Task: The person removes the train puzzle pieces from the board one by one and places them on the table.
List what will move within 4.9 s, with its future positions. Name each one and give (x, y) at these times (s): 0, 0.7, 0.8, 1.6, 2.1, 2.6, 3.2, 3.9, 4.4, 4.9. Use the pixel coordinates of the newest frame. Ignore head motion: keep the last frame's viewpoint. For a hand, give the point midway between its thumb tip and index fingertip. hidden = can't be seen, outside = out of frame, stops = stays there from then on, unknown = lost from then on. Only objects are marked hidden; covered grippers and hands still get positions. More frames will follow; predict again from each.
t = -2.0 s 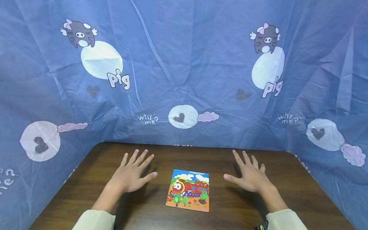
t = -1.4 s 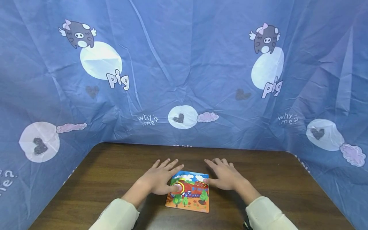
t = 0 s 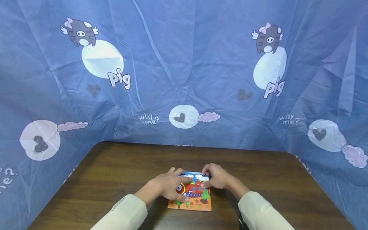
red and white cloud corner puzzle piece: (202, 179) (202, 177) (202, 177) (213, 172) (242, 168) (260, 171) (261, 175) stops
right hand: (199, 178) (199, 176) (199, 175) (213, 164) (240, 162) (258, 164) (260, 167) (235, 161) (206, 168) (192, 179)

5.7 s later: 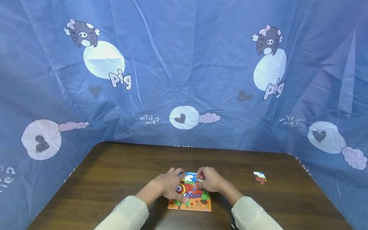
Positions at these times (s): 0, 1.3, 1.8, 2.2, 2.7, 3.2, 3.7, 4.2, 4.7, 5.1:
blue sky puzzle piece with yellow tab: (190, 178) (190, 177) (190, 176) (190, 173) (198, 172) (210, 170) (223, 168) (236, 167) (244, 170) (243, 171)
left hand: (186, 183) (183, 199) stops
right hand: (194, 179) (194, 179) (193, 175) (194, 171) (202, 169) (213, 168) (226, 166) (238, 166) (246, 169) (246, 169)

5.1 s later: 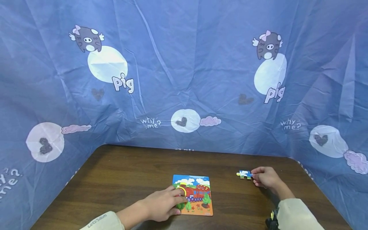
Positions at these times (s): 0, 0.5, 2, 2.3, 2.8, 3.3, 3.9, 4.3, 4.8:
right hand: (248, 173) (247, 172) (196, 176) (188, 181) (182, 184) (183, 184) (184, 183) stops

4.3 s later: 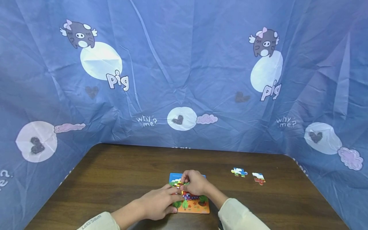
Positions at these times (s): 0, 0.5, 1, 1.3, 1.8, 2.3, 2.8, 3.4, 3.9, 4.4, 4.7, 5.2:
sky and green hill corner puzzle piece: (178, 181) (179, 178) (190, 175) (198, 172) (212, 169) (219, 171) stops
right hand: (180, 182) (182, 180) (191, 176) (198, 173) (212, 170) (219, 172) (220, 172) (219, 171) (209, 172) (198, 184) (195, 189) (194, 190)

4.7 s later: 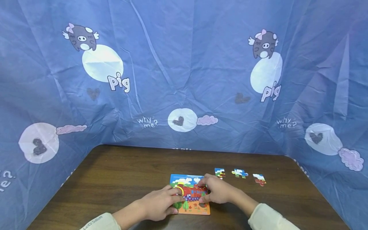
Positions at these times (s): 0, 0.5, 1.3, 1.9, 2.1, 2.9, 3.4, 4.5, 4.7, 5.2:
red and green train puzzle piece: (200, 194) (200, 193) (200, 193) (200, 194) (200, 193) (199, 191) (200, 188) (229, 178) (233, 180) (246, 181)
right hand: (195, 190) (194, 191) (195, 191) (195, 191) (195, 190) (197, 184) (200, 180) (226, 171) (230, 172) (243, 172)

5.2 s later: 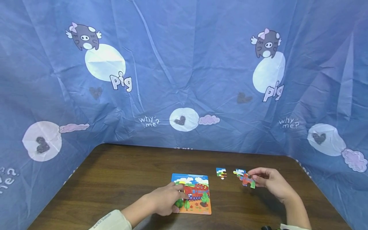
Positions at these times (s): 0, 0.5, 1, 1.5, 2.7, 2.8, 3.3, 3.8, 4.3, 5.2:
red and green train puzzle piece: (248, 181) (257, 185) (262, 188) (263, 192) stops
right hand: (245, 172) (254, 177) (259, 180) (259, 184) (253, 178) (250, 177) (231, 177) (215, 181) (203, 186) (191, 190)

